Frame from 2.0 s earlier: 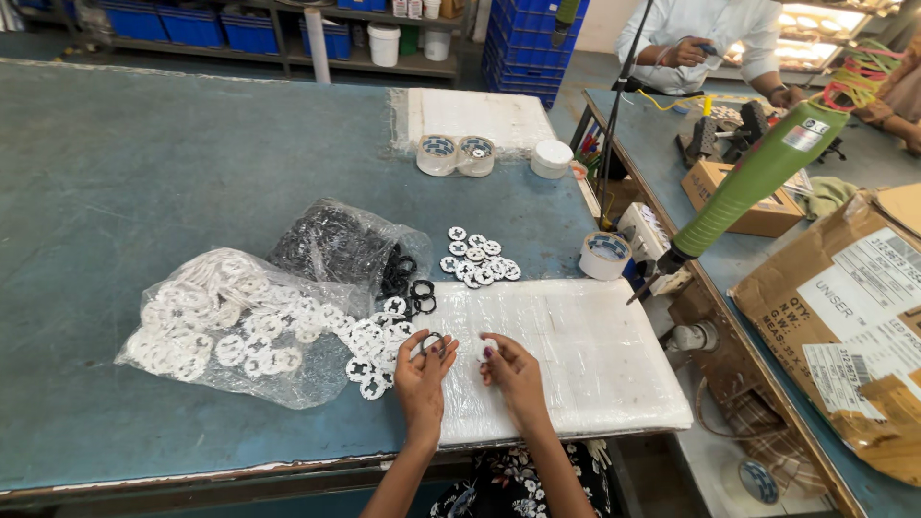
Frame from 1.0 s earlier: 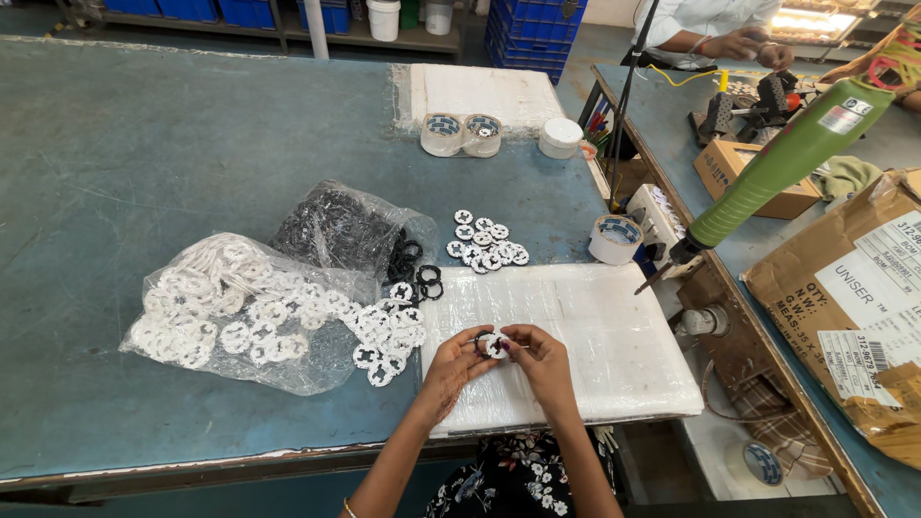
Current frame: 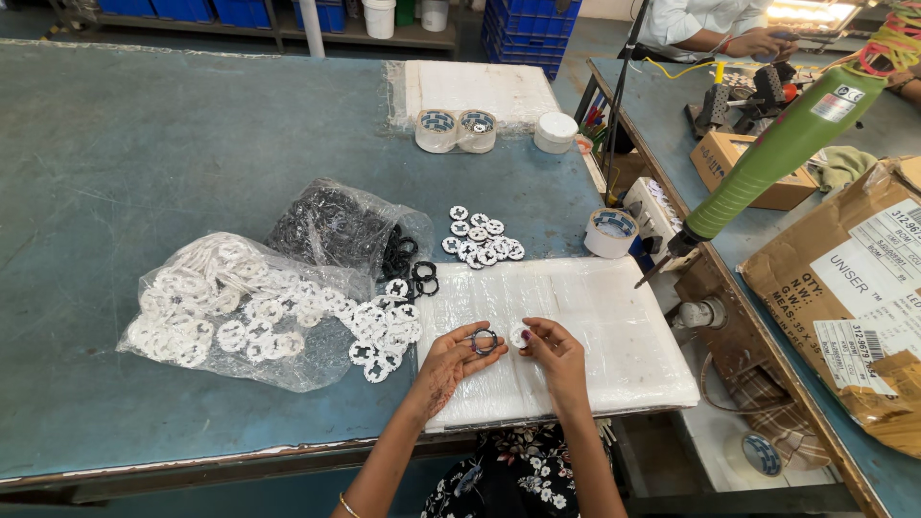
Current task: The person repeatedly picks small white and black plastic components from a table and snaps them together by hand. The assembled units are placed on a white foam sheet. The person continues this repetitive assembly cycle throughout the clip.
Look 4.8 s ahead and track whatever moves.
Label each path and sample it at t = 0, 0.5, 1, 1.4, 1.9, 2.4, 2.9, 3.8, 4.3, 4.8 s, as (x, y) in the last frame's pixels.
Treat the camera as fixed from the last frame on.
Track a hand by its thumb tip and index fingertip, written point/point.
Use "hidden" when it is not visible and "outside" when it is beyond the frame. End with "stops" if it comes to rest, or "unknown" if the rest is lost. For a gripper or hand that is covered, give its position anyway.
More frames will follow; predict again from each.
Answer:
black plastic ring: (484, 341) (482, 341) (483, 342) (499, 353) (498, 340) (502, 344) (502, 352) stops
white slotted plastic disc: (520, 335) (521, 340) (513, 343) (509, 350) (505, 345) (515, 344) (507, 352) stops
left hand: (473, 345)/(487, 325) (473, 345)/(487, 325) (480, 346)/(488, 327) (492, 360)/(499, 336) (488, 347)/(492, 327) (489, 345)/(496, 330) (489, 348)/(499, 338) (490, 350)/(499, 339) (492, 352)/(497, 338) (493, 358)/(498, 338)
right hand: (528, 334)/(523, 321) (528, 338)/(527, 329) (521, 345)/(519, 332) (518, 346)/(511, 339) (515, 345)/(511, 344) (522, 344)/(520, 332) (515, 349)/(512, 340) (514, 347)/(512, 347) (509, 348)/(510, 347) (516, 355)/(514, 344)

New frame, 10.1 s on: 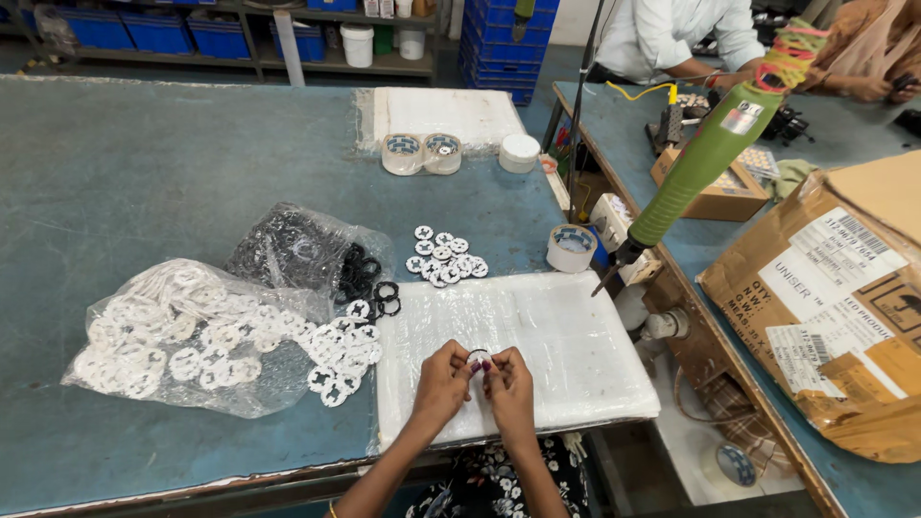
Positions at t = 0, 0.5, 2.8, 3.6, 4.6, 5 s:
black plastic ring: hidden hidden hidden (393, 291) (425, 383) (424, 385)
white slotted plastic disc: hidden hidden hidden hidden (381, 333) (453, 376)
left hand: (473, 360)/(471, 361) (450, 238)/(447, 248) (558, 430)/(573, 421) (392, 372)/(401, 360) (416, 374)/(426, 365) (413, 375)/(424, 367)
right hand: (486, 361)/(485, 364) (478, 356)/(478, 345) (484, 363)/(484, 358) (399, 290)/(396, 281) (389, 338)/(382, 331) (475, 363)/(460, 353)

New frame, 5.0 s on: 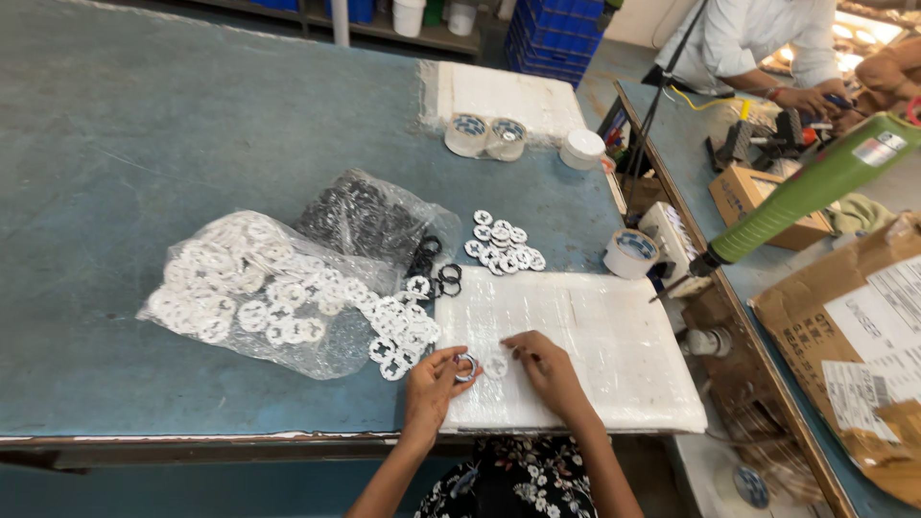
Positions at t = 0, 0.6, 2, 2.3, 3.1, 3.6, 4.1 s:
black plastic ring: (465, 367) (457, 347) (487, 374) (485, 371) (493, 366) (494, 371) (491, 376)
white slotted plastic disc: (497, 363) (498, 369) (517, 368) (512, 375) (498, 365) (497, 371) (492, 376)
left hand: (457, 357)/(466, 349) (448, 346)/(452, 333) (471, 367)/(490, 360) (475, 365)/(486, 357) (472, 359)/(492, 360) (475, 365)/(493, 354) (475, 367)/(494, 358)
right hand: (519, 354)/(506, 342) (489, 382)/(506, 358) (516, 385)/(522, 353) (513, 390)/(512, 364) (502, 382)/(499, 353) (500, 389)/(499, 357) (494, 393)/(494, 360)

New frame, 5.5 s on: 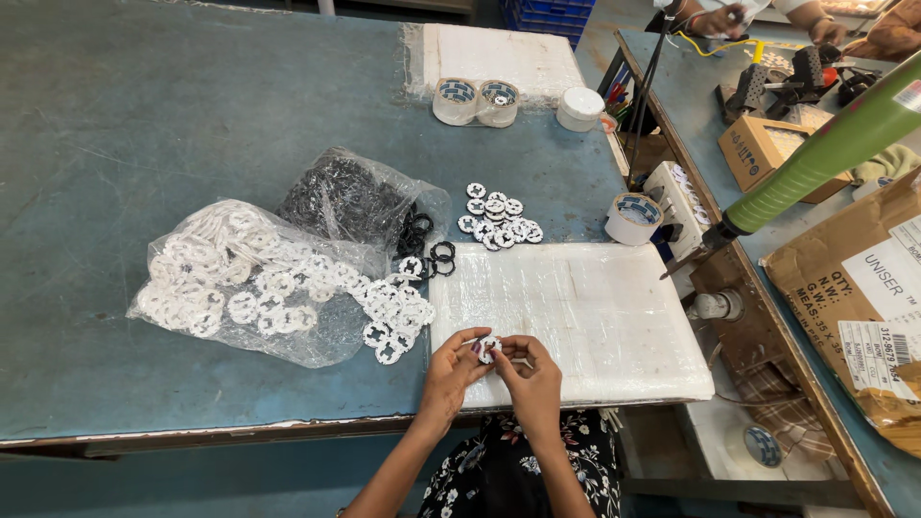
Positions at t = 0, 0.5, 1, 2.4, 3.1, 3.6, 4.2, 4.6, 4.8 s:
black plastic ring: (486, 350) (481, 349) (481, 347) (483, 351) (495, 345) (499, 352) (514, 297) hidden hidden
white slotted plastic disc: (488, 350) (483, 350) (481, 347) (483, 352) (495, 345) (499, 352) (514, 297) hidden hidden
left hand: (476, 345)/(489, 332) (467, 339)/(485, 331) (467, 344)/(482, 330) (477, 347)/(483, 342) (485, 345)/(486, 335) (491, 347)/(490, 343) (486, 337)/(477, 312) (486, 341)/(485, 313) (487, 341)/(487, 316)
right hand: (496, 354)/(500, 345) (492, 356)/(495, 346) (491, 349)/(494, 340) (489, 354)/(490, 346) (502, 349)/(499, 338) (504, 352)/(503, 351) (513, 287)/(510, 292) (482, 212)/(490, 199) (434, 264)/(434, 241)

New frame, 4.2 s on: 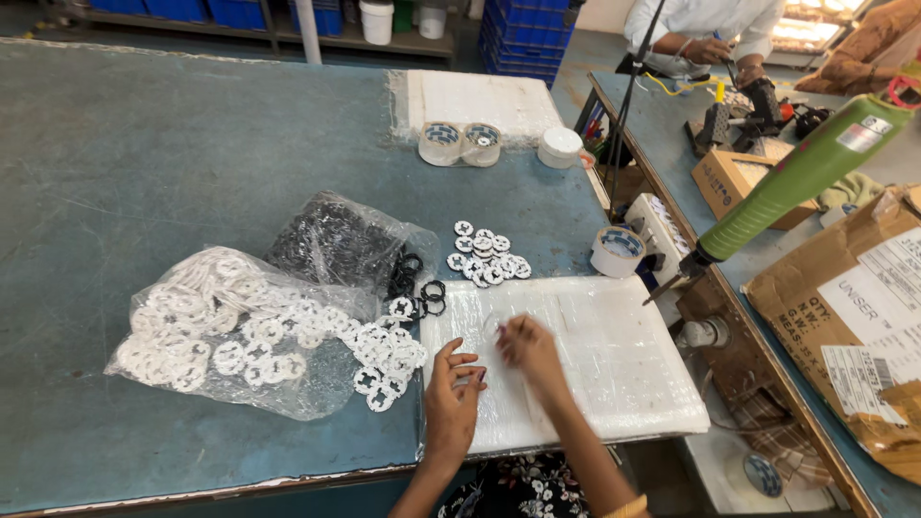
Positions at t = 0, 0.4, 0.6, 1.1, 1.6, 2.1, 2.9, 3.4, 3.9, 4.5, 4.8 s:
black plastic ring: (433, 291) (433, 291) (434, 292) (477, 324) (475, 362) (475, 368) (482, 377) (478, 374) (481, 376) stops
white slotted plastic disc: hidden hidden hidden hidden hidden (443, 309) (529, 368) (529, 379) (533, 385) (504, 370) (511, 368)
left hand: (476, 374)/(466, 349) (476, 379)/(473, 351) (477, 379)/(476, 353) (460, 360)/(449, 335) (472, 363)/(480, 346) (474, 365)/(481, 346) (465, 363)/(488, 356) (462, 362)/(485, 354) (462, 359)/(488, 356) (484, 382)/(499, 361) (486, 387)/(499, 362)
right hand: (500, 323)/(498, 328) (467, 250)/(474, 237) (422, 303)/(421, 280) (488, 318)/(478, 322) (425, 321)/(419, 311) (459, 311)/(455, 317) (542, 375)/(534, 365) (552, 379)/(541, 359) (531, 385)/(533, 371) (513, 366)/(511, 359) (521, 365)/(518, 356)

